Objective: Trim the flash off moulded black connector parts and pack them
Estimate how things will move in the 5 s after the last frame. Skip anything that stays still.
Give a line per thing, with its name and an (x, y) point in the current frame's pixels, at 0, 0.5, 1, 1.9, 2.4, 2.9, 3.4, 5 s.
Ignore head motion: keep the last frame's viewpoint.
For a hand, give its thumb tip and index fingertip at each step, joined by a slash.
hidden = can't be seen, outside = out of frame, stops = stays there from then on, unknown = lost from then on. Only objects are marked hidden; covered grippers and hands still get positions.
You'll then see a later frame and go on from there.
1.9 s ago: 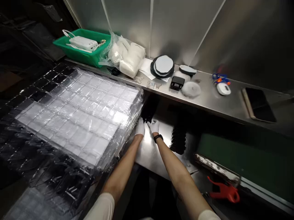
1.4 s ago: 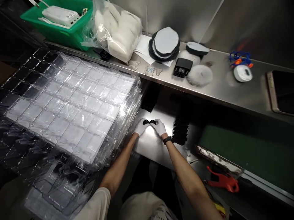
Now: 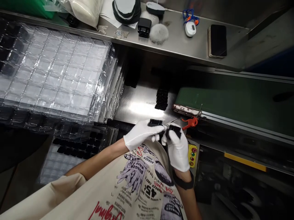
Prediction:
black connector part: (156, 123) (153, 133) (154, 138) (153, 135) (155, 134) (150, 132) (151, 135) (120, 158)
black connector part: (174, 131) (176, 144) (174, 144) (169, 142) (170, 141) (173, 139) (174, 141) (151, 149)
left hand: (167, 127)/(162, 133) (155, 120)/(164, 132) (155, 121)/(165, 136) (152, 118)/(163, 128) (152, 119)/(165, 130) (153, 122)/(161, 125) (151, 123)/(162, 128) (119, 147)/(123, 148)
right hand: (169, 129)/(168, 128) (178, 131)/(171, 132) (180, 127)/(170, 136) (176, 127)/(167, 132) (180, 125)/(167, 132) (176, 132)/(169, 129) (183, 132)/(167, 129) (151, 149)/(151, 143)

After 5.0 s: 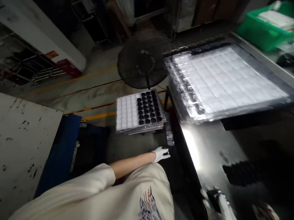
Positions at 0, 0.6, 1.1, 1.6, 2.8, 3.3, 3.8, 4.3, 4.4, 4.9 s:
black connector part: (214, 199) (214, 187) (213, 177) outside outside outside outside (212, 192) (195, 171) (174, 155)
red air blow gun: outside outside outside outside outside outside outside outside (188, 216) (166, 189)

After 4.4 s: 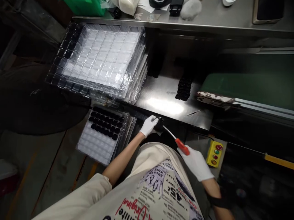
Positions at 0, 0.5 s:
black connector part: (159, 123) (152, 126)
red air blow gun: (182, 146) (166, 149)
left hand: (161, 119)/(156, 123) (153, 124)/(151, 126)
right hand: (180, 149)/(181, 150) (166, 153)/(169, 156)

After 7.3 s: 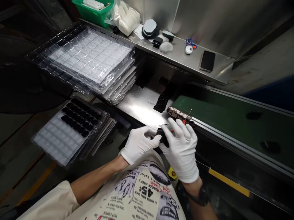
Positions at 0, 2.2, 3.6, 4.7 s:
black connector part: (162, 136) (32, 108) hidden hidden
black connector part: hidden hidden (285, 143) (169, 113)
left hand: (159, 136)/(159, 135) (50, 102)/(50, 104) (205, 127)/(195, 134) (164, 109)/(164, 110)
right hand: (162, 138)/(162, 125) (127, 127)/(127, 129) outside/(283, 146) (166, 117)/(163, 121)

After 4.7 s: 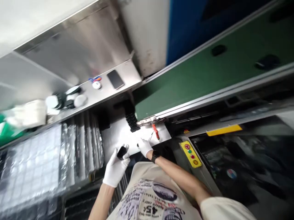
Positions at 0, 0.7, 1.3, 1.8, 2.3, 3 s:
slim trimming knife: (151, 137) (140, 151) (129, 166) (129, 165) (130, 165) (121, 166)
black connector part: (122, 152) (92, 181) (91, 187) (93, 190) (94, 188) (95, 185)
black connector part: (138, 145) (126, 154) (126, 154) (126, 154) (126, 154) hidden
left hand: (120, 149)/(123, 146) (99, 183)/(104, 170) (96, 198)/(99, 180) (95, 204)/(102, 183) (98, 204)/(105, 183) (108, 187)/(108, 176)

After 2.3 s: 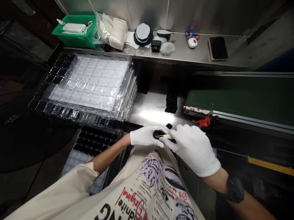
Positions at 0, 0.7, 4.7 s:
slim trimming knife: (165, 136) (160, 133) hidden
black connector part: (158, 134) (159, 132) (211, 143)
left hand: (166, 148)/(170, 136) (164, 141)/(166, 132) outside/(237, 195)
right hand: (166, 134)/(175, 141) (161, 136)/(171, 135) outside

